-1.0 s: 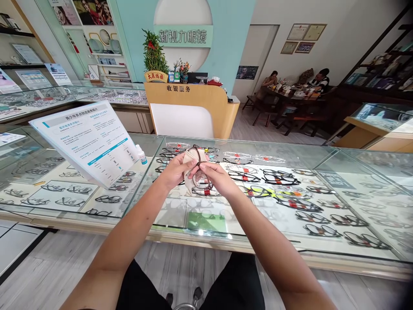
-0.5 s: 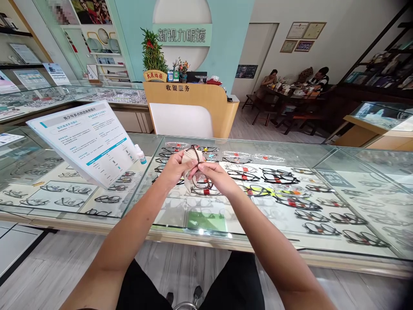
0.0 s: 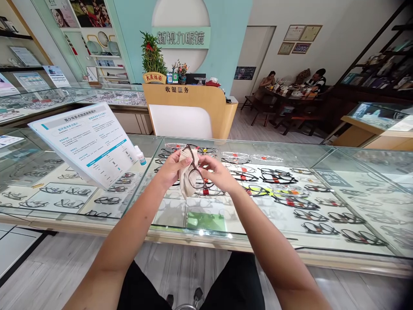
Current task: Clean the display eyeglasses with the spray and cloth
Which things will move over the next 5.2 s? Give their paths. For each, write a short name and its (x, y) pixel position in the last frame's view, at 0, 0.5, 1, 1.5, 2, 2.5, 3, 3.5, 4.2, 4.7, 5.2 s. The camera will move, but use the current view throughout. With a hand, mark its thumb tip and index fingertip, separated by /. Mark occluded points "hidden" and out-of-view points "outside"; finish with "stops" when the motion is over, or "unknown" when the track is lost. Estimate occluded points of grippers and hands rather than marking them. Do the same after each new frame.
dark round-frame eyeglasses: (194, 167) (192, 166) (191, 163) (197, 164) (195, 165) (198, 165) (192, 167) (197, 163) (193, 166) (198, 162) (210, 154)
beige cleaning cloth: (187, 171) (188, 172) (185, 165) (189, 163) (188, 169) (190, 168) (186, 173) (194, 169) (190, 176) (190, 169) (195, 168)
left hand: (193, 158)/(194, 155) (192, 156)/(192, 157) (191, 154)/(190, 153) (201, 166)/(193, 157) (190, 151)/(191, 158) (195, 162)/(197, 154) (192, 154)/(187, 163) (197, 159)/(199, 152) (186, 148)/(189, 158) (188, 149)/(192, 152) (192, 151)/(198, 154)
right hand: (195, 169)/(195, 163) (193, 171)/(200, 181) (200, 162)/(201, 164) (197, 165)/(194, 169) (194, 166)/(193, 170) (199, 164)/(195, 170) (193, 168)/(190, 176) (201, 161)/(197, 168) (193, 166)/(190, 175) (200, 159)/(197, 168) (215, 150)/(209, 158)

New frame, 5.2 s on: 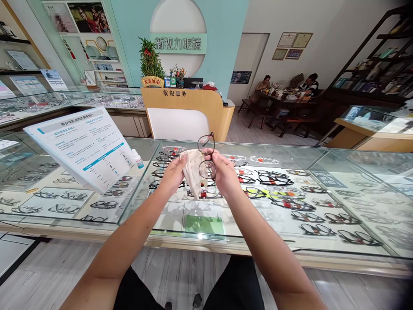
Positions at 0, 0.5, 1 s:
beige cleaning cloth: (192, 171) (198, 178) (194, 176)
left hand: (189, 155)/(195, 157) (197, 162)/(197, 172) (197, 161)/(200, 167)
right hand: (212, 153)/(206, 161) (210, 155)/(203, 161) (201, 160)/(195, 164)

